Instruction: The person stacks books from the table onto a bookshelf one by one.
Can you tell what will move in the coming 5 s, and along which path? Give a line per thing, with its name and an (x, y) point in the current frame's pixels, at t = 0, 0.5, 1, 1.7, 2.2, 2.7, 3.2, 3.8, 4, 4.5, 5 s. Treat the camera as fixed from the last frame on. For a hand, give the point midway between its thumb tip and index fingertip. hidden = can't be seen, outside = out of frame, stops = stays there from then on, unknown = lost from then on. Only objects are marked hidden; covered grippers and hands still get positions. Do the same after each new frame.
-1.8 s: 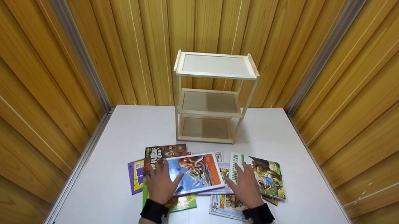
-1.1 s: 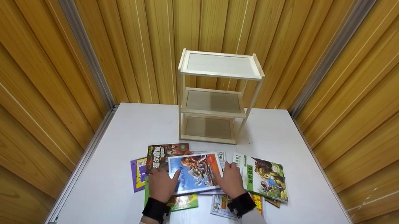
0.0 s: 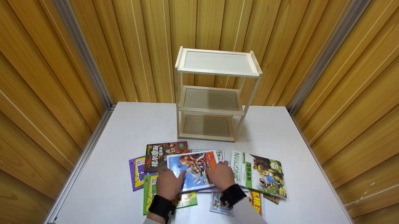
blue and orange illustrated book: (194, 172) (194, 172) (193, 172) (193, 172) (194, 170) (199, 168) (205, 169) (206, 169) (206, 169) (207, 168) (208, 162)
left hand: (182, 177) (180, 175) (177, 176) (175, 173) (174, 172) (178, 168) (183, 167) (185, 168) (185, 167) (185, 165) (187, 160)
right hand: (215, 172) (213, 172) (214, 171) (213, 171) (218, 166) (224, 167) (230, 167) (232, 168) (231, 168) (231, 167) (232, 163)

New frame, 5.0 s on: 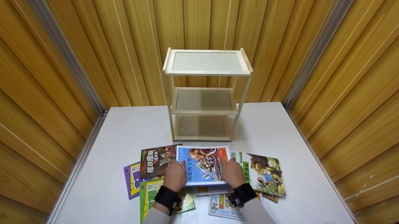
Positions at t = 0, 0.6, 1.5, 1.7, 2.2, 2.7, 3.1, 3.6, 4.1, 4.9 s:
blue and orange illustrated book: (204, 165) (204, 152) (204, 133) (204, 130) (204, 124) (204, 125) stops
left hand: (183, 163) (185, 151) (187, 134) (189, 134) (189, 129) unknown
right hand: (229, 163) (229, 151) (227, 135) (227, 132) (224, 129) (219, 123) (217, 125) (216, 126) (216, 135) (218, 150)

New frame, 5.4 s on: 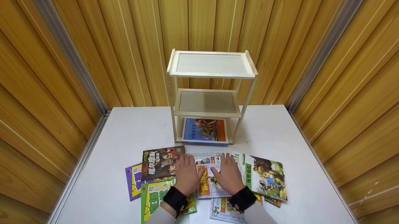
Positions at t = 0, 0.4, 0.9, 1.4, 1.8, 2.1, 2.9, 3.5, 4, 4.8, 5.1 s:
left hand: (201, 164) (201, 170) (201, 171) (191, 171) (174, 168) (161, 169) (152, 173) stops
right hand: (221, 163) (220, 168) (220, 170) (217, 169) (210, 168) (204, 167) (191, 167) (185, 172) (186, 171) (190, 159) (192, 159)

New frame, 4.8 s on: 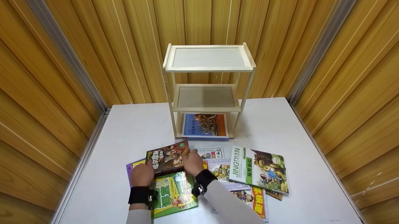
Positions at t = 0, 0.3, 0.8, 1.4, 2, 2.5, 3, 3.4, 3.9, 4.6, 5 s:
dark brown Sherlock Holmes book: (168, 157) (170, 157) (176, 157) (191, 158) (203, 155) (204, 156) (205, 156) (205, 153) (204, 146) (206, 129) (206, 122)
left hand: (153, 170) (154, 169) (161, 168) (176, 167) (188, 163) (190, 162) (190, 162) (190, 161) (190, 153) (193, 135) (193, 128)
right hand: (191, 154) (192, 154) (198, 158) (212, 159) (225, 159) (226, 161) (227, 160) (226, 157) (225, 148) (227, 134) (228, 127)

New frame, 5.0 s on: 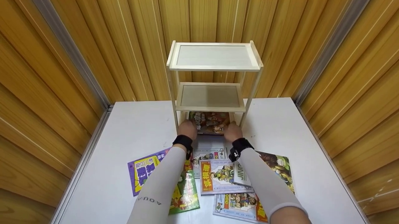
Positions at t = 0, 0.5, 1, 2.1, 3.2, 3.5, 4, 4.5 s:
left hand: (197, 127) (197, 122) (199, 122) (211, 146) (218, 166) (218, 167) (221, 167) (228, 167)
right hand: (232, 127) (233, 123) (228, 125) (228, 145) (239, 166) (238, 167) (240, 168) (253, 167)

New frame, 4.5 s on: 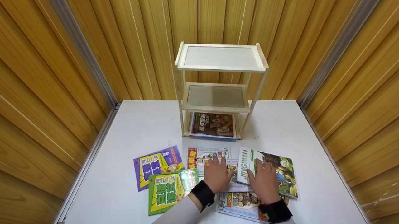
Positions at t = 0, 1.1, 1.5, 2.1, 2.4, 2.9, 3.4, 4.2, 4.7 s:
white and green book with lion cover: (267, 173) (265, 172) (266, 171) (266, 172) (265, 171) (267, 171) (265, 170) (242, 166) (224, 166)
left hand: (231, 167) (250, 170) (250, 170) (250, 171) (248, 168) (247, 163) (244, 161) (222, 160) (204, 161)
right hand: (256, 167) (300, 179) (296, 183) (291, 181) (290, 181) (294, 178) (294, 179) (270, 172) (253, 167)

